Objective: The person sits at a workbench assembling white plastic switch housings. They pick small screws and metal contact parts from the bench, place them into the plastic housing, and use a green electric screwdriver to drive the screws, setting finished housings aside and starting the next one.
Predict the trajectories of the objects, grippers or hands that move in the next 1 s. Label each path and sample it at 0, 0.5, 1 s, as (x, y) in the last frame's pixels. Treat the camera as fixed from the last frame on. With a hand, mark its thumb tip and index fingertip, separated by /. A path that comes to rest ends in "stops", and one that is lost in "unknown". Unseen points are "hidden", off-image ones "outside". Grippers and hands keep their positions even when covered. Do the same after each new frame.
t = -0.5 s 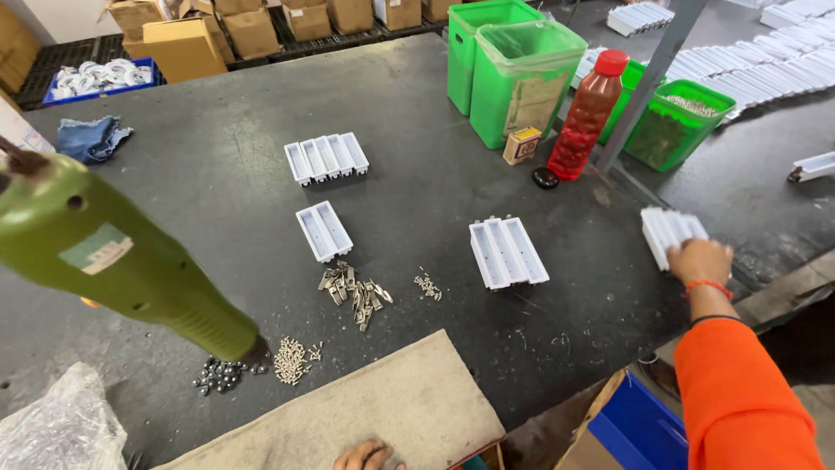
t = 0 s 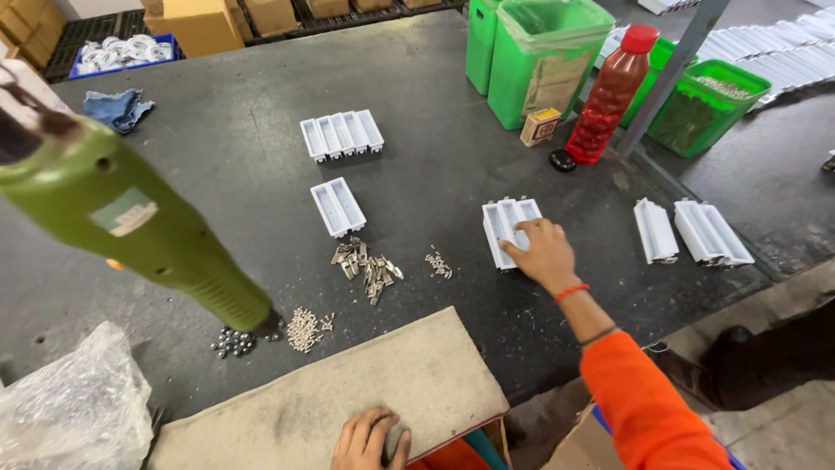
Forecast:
bunch of three white plastic switch housings: (515, 231) (598, 231) (633, 237)
left hand: (404, 433)/(394, 418) (403, 438)/(393, 423) (370, 373)/(357, 357)
right hand: (507, 240)/(520, 225) (581, 233)/(597, 225) (541, 273)/(551, 262)

